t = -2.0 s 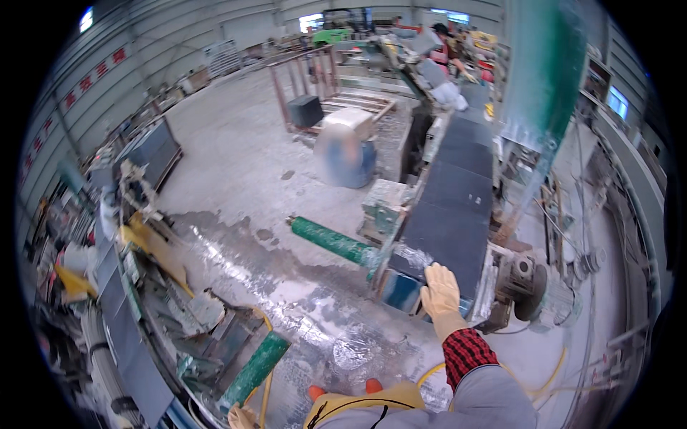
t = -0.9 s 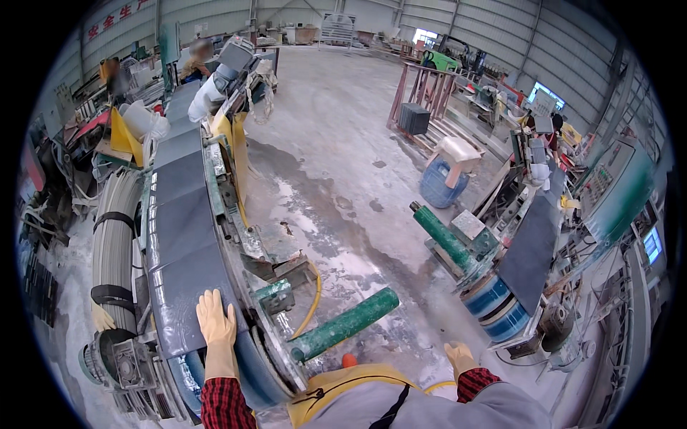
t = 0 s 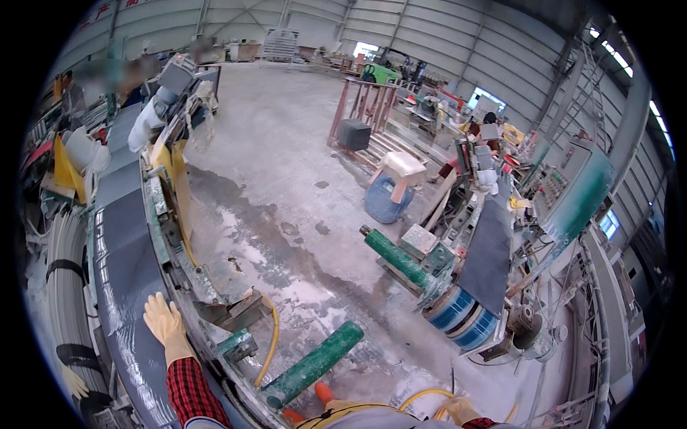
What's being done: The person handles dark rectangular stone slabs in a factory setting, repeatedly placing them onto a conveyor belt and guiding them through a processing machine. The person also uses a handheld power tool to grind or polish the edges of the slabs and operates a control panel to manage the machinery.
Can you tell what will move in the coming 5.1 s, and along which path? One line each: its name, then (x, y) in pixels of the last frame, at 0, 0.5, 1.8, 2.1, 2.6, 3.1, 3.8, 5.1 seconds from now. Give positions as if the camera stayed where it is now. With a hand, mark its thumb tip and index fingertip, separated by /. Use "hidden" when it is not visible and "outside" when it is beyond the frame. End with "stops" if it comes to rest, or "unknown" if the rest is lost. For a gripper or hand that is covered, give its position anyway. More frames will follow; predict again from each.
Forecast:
left hand: (171, 307)/(160, 295) (207, 366)/(201, 356) (163, 419)/(145, 415) (169, 428)/(151, 422) (165, 424)/(150, 414) (157, 416)/(141, 404) (157, 412)/(141, 401) outside/(157, 428)
right hand: (440, 397)/(441, 395) (388, 352)/(389, 350) (389, 364)/(390, 362) (384, 361)/(383, 359) (379, 363)/(380, 360) (380, 370)/(379, 367) (376, 369)/(375, 365) (365, 364)/(364, 361)

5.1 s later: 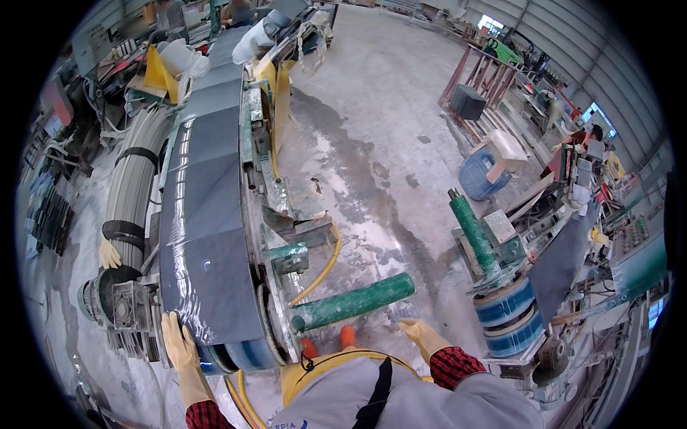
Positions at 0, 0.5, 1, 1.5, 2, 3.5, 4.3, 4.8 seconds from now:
dark square stone slab: (209, 290) (204, 300) (188, 295) (185, 308) (397, 327) (543, 311) (542, 305) (534, 307)
left hand: (182, 327)/(172, 312) (211, 365)/(215, 357) (188, 344)/(197, 339) (187, 349)/(184, 325) (293, 360)/(294, 321) (506, 295)/(505, 294) (508, 289)/(503, 292) (490, 278)/(482, 284)
right hand: (399, 325)/(399, 321) (395, 325)/(395, 324) (401, 322)/(401, 320) (401, 332)/(401, 327) (388, 292)/(356, 292) (494, 344)/(493, 341) (497, 341)/(497, 337) (495, 339)/(494, 336)

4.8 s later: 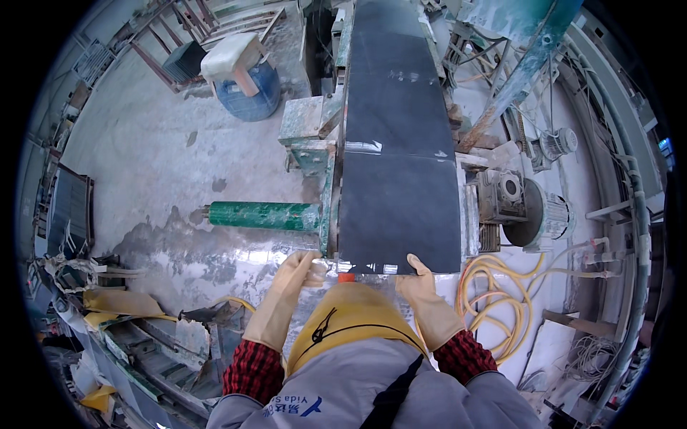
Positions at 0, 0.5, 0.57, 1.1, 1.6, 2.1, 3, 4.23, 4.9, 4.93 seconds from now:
dark square stone slab: (399, 212) (404, 221) (404, 223) (380, 228) stops
left hand: (311, 252)/(317, 258) (273, 306)/(279, 305) (268, 316)/(274, 314) (242, 426)/(239, 421) outside (195, 418)/(186, 419) (212, 428)/(202, 425) (211, 428)/(201, 428) stops
right hand: (410, 257)/(407, 252) (405, 251)/(392, 245) (402, 249)/(387, 244) (380, 276)/(373, 274) (379, 279)/(373, 276) (370, 309)/(366, 304) (305, 342)/(304, 336) (312, 335)/(311, 328) (322, 330)/(322, 325) (321, 331)/(321, 325)

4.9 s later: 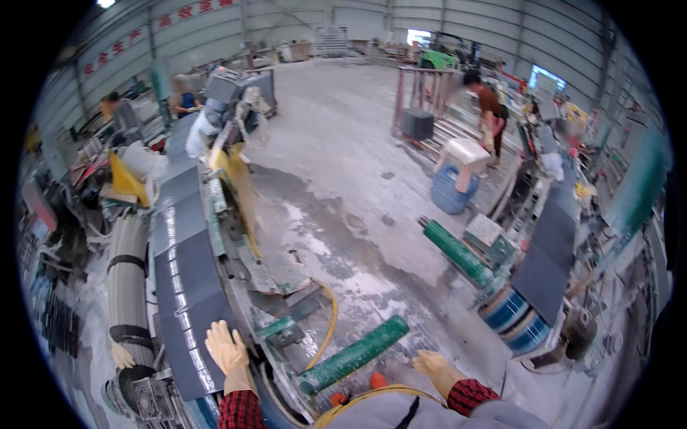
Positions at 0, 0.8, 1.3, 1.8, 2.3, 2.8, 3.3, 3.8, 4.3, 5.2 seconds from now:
dark square stone slab with diagonal vein: (199, 349) (199, 349) (199, 349) (199, 349) (199, 349) (199, 349) (199, 349) (199, 349) (199, 349) (219, 377)
left hand: (235, 333)/(222, 323) (234, 337)/(228, 327) (240, 339)/(229, 330) (241, 341)/(230, 333) (242, 345)/(230, 335) (243, 347)/(231, 337) (211, 401)/(194, 393) (204, 402)/(189, 392) (199, 396)/(184, 389) outside/(235, 428)
right hand: (420, 352)/(417, 351) (420, 353)/(418, 354) (413, 356)/(410, 350) (398, 348)/(395, 345) (394, 342)/(393, 341) (403, 343)/(402, 343) (431, 357)/(426, 354) (420, 347)/(417, 347) (420, 348)/(417, 347) (410, 353)/(406, 352)

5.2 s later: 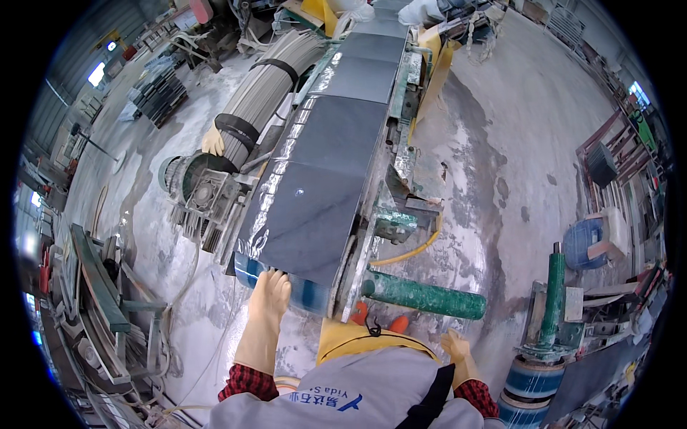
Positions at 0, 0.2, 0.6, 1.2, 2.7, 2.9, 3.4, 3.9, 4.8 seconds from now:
dark square stone slab with diagonal vein: (303, 222) (298, 225) (305, 200) (342, 251) (567, 418) (571, 412) (578, 405) (577, 402) (575, 417)
left hand: (259, 275)/(266, 273) (265, 263)/(270, 270) (255, 229)/(271, 226) (256, 274)/(270, 245) (545, 369)/(541, 366) (545, 367)/(540, 362) (545, 368)/(543, 368) (548, 361)/(542, 357) (552, 385)/(564, 385)
right hand: (449, 331)/(446, 327) (449, 329)/(447, 324) (458, 347)/(455, 344) (444, 319)/(436, 310) (506, 422)/(509, 415) (507, 421)/(510, 414) (505, 419)/(507, 413) (498, 416)/(497, 414) (495, 416)/(494, 406)

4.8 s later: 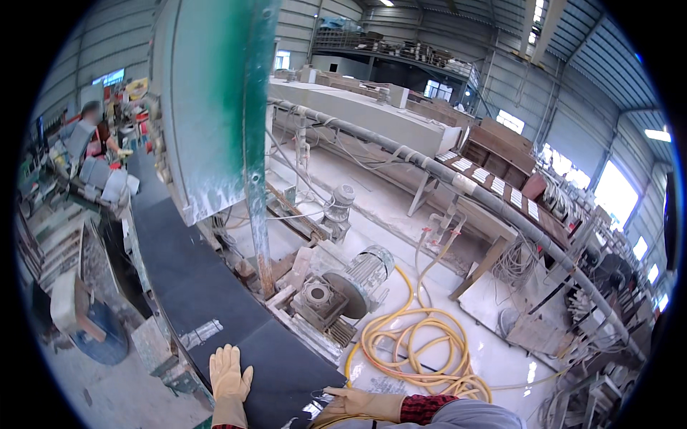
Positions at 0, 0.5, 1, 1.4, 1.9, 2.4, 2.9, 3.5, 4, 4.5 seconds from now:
dark square stone slab with diagonal vein: (281, 378) (355, 368) (356, 372) (340, 370) stops
left hand: (252, 370)/(237, 348) (247, 365)/(235, 345) (242, 363)/(233, 343) (238, 361)/(230, 341) (236, 357)/(227, 338) (233, 355)/(226, 336) (231, 352)/(224, 334) (234, 349)/(226, 331) (232, 346)/(224, 329) (228, 343)/(223, 328)
right hand: (333, 390)/(325, 396) (331, 388)/(324, 397) (335, 390)/(329, 397) (338, 391)/(333, 397) (340, 391)/(334, 395) (342, 390)/(337, 395) (339, 388)/(341, 396) (338, 385)/(339, 390) (340, 387)/(342, 390) (348, 394)/(348, 400)

